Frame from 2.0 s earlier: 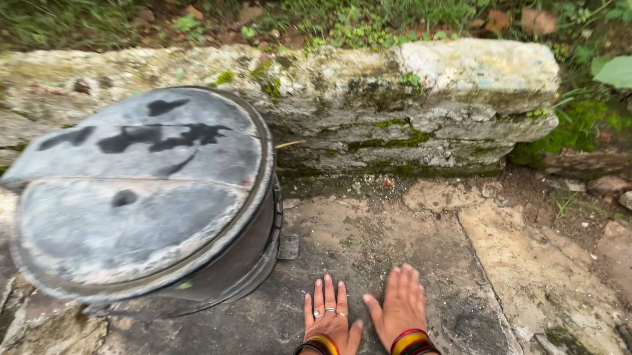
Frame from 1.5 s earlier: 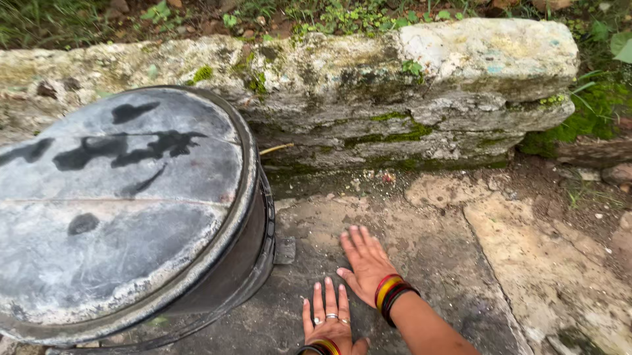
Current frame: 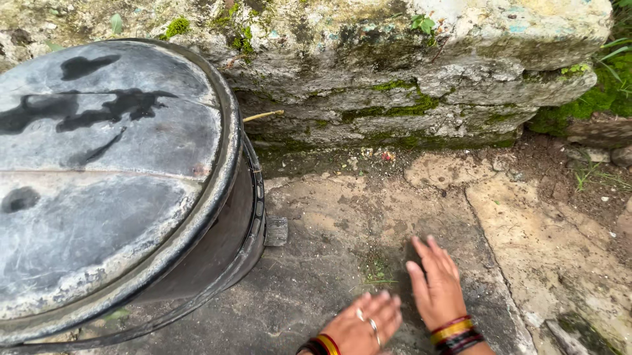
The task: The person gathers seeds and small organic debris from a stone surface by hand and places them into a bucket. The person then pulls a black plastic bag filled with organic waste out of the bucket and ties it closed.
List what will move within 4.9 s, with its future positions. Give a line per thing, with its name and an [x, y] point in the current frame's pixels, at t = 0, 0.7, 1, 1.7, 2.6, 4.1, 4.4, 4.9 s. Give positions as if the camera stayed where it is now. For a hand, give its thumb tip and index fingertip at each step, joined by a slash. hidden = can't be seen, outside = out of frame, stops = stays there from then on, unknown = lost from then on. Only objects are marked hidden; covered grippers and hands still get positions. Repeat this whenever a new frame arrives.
small clump of grass and seed debris: [376, 268] [376, 268] [376, 268] [376, 268] [376, 268] hidden [383, 325] hidden
left hand: [388, 346]/[402, 311] [380, 304]/[376, 257] [391, 329]/[402, 280] [397, 282]/[403, 273] [383, 349]/[389, 306] [350, 277]/[350, 250] [349, 258]/[338, 234] [256, 230]/[240, 199]
right hand: [411, 264]/[416, 237] [415, 257]/[419, 239] [407, 260]/[412, 241] [399, 259]/[402, 240] [426, 267]/[425, 248] [380, 266]/[376, 260] [385, 250]/[384, 246] [284, 143]/[276, 129]

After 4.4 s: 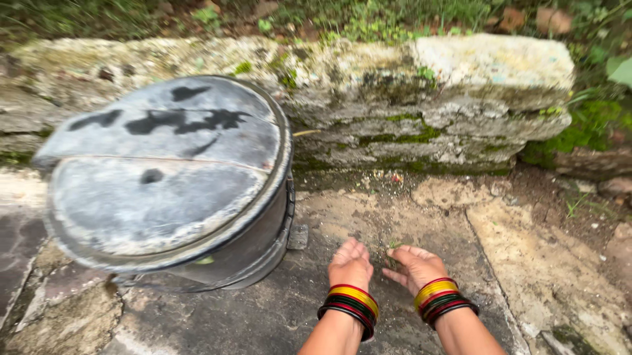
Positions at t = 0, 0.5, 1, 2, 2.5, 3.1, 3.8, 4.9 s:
round gray bucket lid: [163, 168] [163, 168] [83, 110] [165, 164] [165, 164] [165, 164] [165, 164] [150, 154]
small clump of grass and seed debris: [395, 249] [329, 149] hidden hidden hidden hidden hidden hidden
left hand: [363, 259]/[353, 239] [307, 205]/[290, 190] [99, 90]/[161, 80] [394, 269]/[379, 256] [389, 259]/[380, 247] [381, 267]/[376, 252] [306, 199]/[302, 195] [284, 168]/[276, 163]
right hand: [395, 251]/[394, 248] [333, 144]/[327, 136] [240, 135]/[235, 117] [382, 289]/[399, 260] [376, 277]/[382, 251] [385, 285]/[386, 271] [377, 196]/[371, 184] [342, 165]/[333, 142]

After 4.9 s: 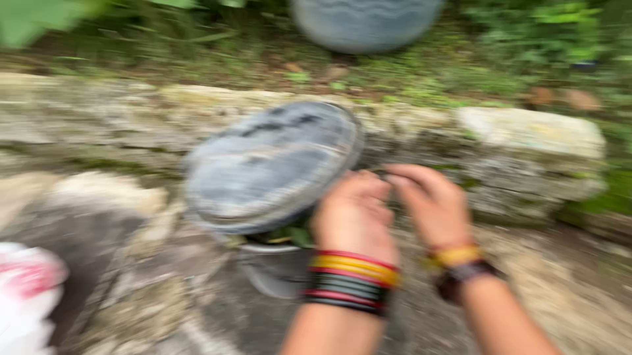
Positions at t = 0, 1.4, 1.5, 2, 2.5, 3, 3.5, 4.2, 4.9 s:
round gray bucket lid: [272, 166] [263, 178] [263, 178] [263, 178] [263, 178] [263, 178] [261, 159] [269, 170] [269, 170]
left hand: [372, 179]/[360, 177] [392, 348]/[371, 295] outside/[369, 300] [379, 328]/[383, 297] [377, 331]/[377, 298] [392, 248]/[367, 226] [372, 173]/[352, 159] [397, 190]/[380, 185] [542, 222]/[519, 201]
right hand: [400, 185]/[394, 169] [417, 306]/[446, 287] [412, 317]/[447, 303] [394, 311]/[399, 285] [411, 312]/[411, 311] [423, 234]/[419, 227] [407, 167]/[408, 158] [433, 190]/[427, 181] [584, 212]/[577, 195]

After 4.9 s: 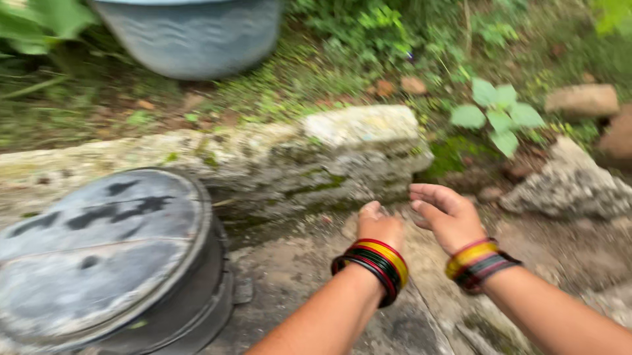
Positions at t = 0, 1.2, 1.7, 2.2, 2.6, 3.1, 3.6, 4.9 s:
thin green grass sprigs: [472, 220] [472, 220] [472, 220] [472, 220] [472, 220] [461, 214] [449, 208] [439, 222]
left hand: [395, 221]/[380, 204] [469, 274]/[437, 249] [468, 286]/[435, 255] [463, 296]/[434, 261] [465, 294]/[435, 258] [465, 293]/[436, 258] [466, 296]/[436, 259] [467, 290]/[435, 259]
right hand: [420, 205]/[414, 190] [473, 238]/[478, 223] [490, 229]/[515, 221] [482, 224]/[506, 217] [472, 225]/[487, 206] [453, 217]/[468, 207] [447, 216]/[462, 214] [449, 226]/[466, 220]

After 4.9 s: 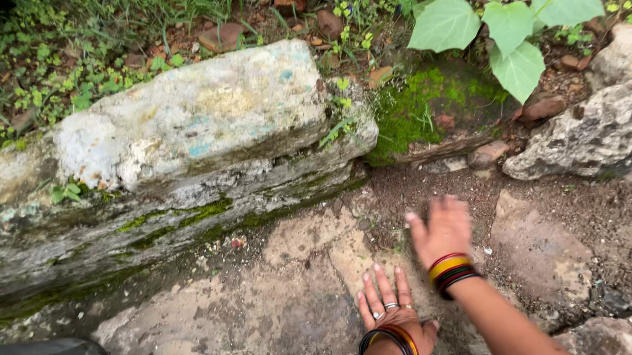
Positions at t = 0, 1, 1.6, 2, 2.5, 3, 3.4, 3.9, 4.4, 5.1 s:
right hand: [410, 214]/[437, 196] [427, 228]/[467, 207] [468, 193]/[515, 184] [413, 214]/[420, 187] [382, 221]/[382, 196] [363, 215]/[370, 191] [363, 208]/[374, 172] [382, 210]/[405, 182] [395, 236]/[417, 205] [395, 260]/[416, 218]

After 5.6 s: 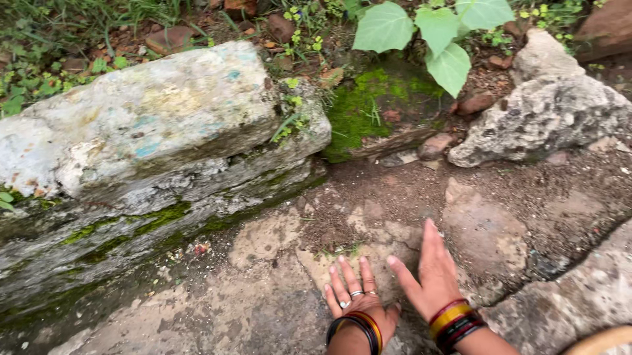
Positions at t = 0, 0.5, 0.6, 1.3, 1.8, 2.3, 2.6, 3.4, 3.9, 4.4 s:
right hand: [395, 263]/[436, 225] [422, 282]/[457, 246] [428, 277]/[461, 236] [415, 280]/[460, 256] [398, 270]/[434, 237] [381, 260]/[399, 218] [374, 248]/[392, 210] [371, 233]/[385, 200] [387, 231]/[400, 200] [399, 211]/[416, 180]

